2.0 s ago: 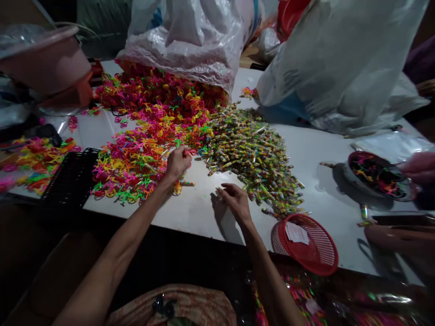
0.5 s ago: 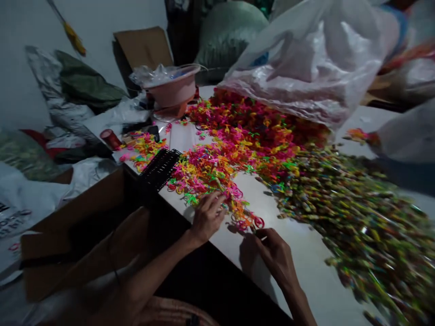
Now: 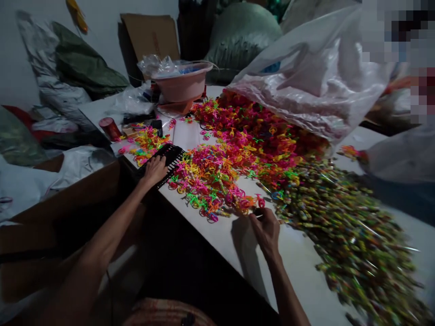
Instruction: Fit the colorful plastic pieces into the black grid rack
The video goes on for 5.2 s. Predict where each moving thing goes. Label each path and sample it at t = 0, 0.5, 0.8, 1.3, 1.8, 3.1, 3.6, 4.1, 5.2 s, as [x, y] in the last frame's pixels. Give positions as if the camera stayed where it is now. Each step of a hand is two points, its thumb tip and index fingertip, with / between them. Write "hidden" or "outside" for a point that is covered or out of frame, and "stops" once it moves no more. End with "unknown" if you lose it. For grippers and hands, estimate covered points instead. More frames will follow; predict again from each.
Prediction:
black grid rack: [167, 161] [161, 143] [165, 141] [172, 144] [189, 224] [235, 253] [236, 254] [242, 258] [248, 248]
pink and orange plastic toy bike: hidden hidden hidden hidden [215, 209] [225, 214] [218, 216] [219, 219] [211, 225]
yellow and orange plastic toy bike: hidden [255, 211] [255, 211] [255, 211] [255, 211] [255, 211] [255, 211] hidden [240, 225]
left hand: [165, 166]/[166, 158] [149, 149]/[152, 145] [156, 152]/[161, 148] [163, 153]/[168, 148] [179, 234]/[178, 231] [203, 222]/[209, 216] [202, 221]/[208, 214] [210, 219]/[213, 220] [212, 225]/[214, 225]
right hand: [250, 212]/[251, 213] [188, 194]/[185, 190] [203, 193]/[201, 190] [190, 174]/[189, 174] [219, 222]/[219, 223] [213, 216]/[216, 217] [209, 218]/[212, 221] unknown

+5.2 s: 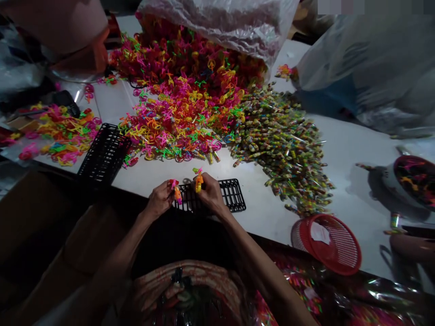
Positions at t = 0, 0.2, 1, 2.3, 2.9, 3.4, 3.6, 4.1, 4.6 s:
black grid rack: [211, 196] [210, 195] [210, 188] [205, 185] [199, 187] [207, 186] [209, 182] [207, 183] [197, 189]
yellow and orange plastic toy bike: [198, 180] [199, 176] [191, 202] [183, 210] [176, 201] [178, 213] [179, 213] [174, 213] hidden
pink plastic toy bike: hidden hidden hidden hidden [221, 158] [200, 177] [190, 175] [171, 183] hidden
left hand: [176, 191]/[180, 190] [177, 192]/[177, 193] [178, 190]/[179, 190] [176, 186]/[176, 189] [179, 193]/[168, 170] [174, 185]/[170, 165] [175, 185]/[169, 165] [177, 185]/[174, 164] [179, 187]/[182, 168]
right hand: [194, 184]/[197, 185] [193, 182]/[197, 185] [187, 203]/[188, 204] [191, 206]/[187, 206] [215, 161]/[215, 161] [188, 183]/[195, 182] [179, 182]/[185, 182] [173, 187]/[172, 187] [200, 160]/[197, 158]

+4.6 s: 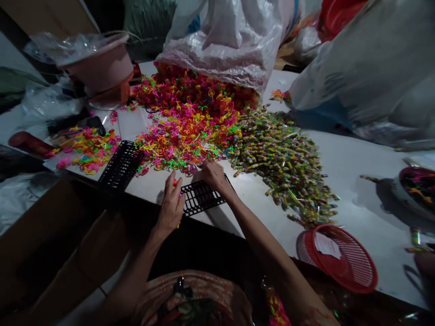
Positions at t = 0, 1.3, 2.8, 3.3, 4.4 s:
black grid rack: [199, 195] [205, 195] [208, 190] [197, 194] [204, 193]
green and yellow plastic toy bike: hidden hidden [213, 168] [209, 171] [181, 206]
right hand: [203, 170]/[200, 169] [197, 188]/[192, 185] [182, 190]/[177, 187] [210, 183]/[208, 181] [183, 207]/[179, 208]

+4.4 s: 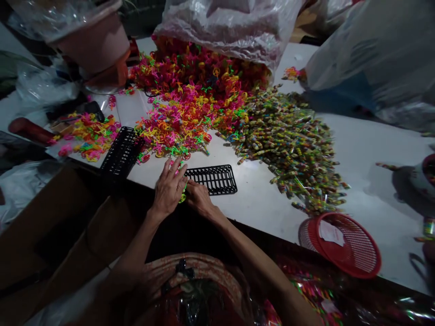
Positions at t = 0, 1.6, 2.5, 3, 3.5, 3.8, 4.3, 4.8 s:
black grid rack: [206, 180] [201, 183] [205, 178] [208, 174] [198, 175] [195, 174] [197, 171] [193, 176]
green and yellow plastic toy bike: [182, 193] [178, 184] [185, 180] [184, 185] hidden hidden hidden hidden
green toy bike with pink wheels: hidden hidden [195, 162] [192, 164] [184, 153] [189, 154] [184, 190] [175, 192]
left hand: [185, 178]/[188, 164] [185, 178]/[186, 162] [181, 177]/[184, 159] [184, 178]/[183, 157] [184, 176]/[185, 161] [178, 174]/[181, 160] [183, 175]/[180, 159] [177, 173]/[182, 163]
right hand: [184, 194]/[181, 195] [192, 178]/[191, 175] [200, 173]/[198, 170] [184, 172]/[183, 152] [186, 161]/[178, 152] [188, 162]/[189, 163] [182, 190]/[182, 193] [192, 164]/[189, 164]

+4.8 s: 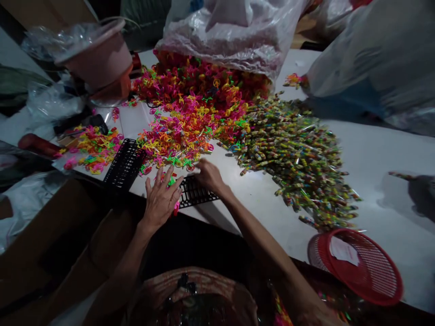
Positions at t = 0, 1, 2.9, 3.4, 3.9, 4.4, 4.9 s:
green plastic toy bike: [188, 165] [181, 181] hidden hidden hidden hidden hidden
yellow and pink plastic toy bike: hidden hidden [201, 184] [185, 195] [180, 204] stops
orange plastic toy bike: hidden hidden [205, 155] [205, 155] [208, 158] [186, 173] [185, 175]
left hand: [178, 188]/[183, 177] [179, 189]/[178, 168] [179, 185]/[181, 170] [185, 188]/[181, 170] [182, 190]/[182, 174] [182, 190]/[181, 173] [183, 189]/[180, 169]
right hand: [193, 177]/[190, 176] [185, 183]/[182, 185] [192, 192]/[194, 194] [189, 201]/[184, 200] [214, 159]/[211, 162] [184, 180]/[188, 182] [184, 181]/[188, 183]

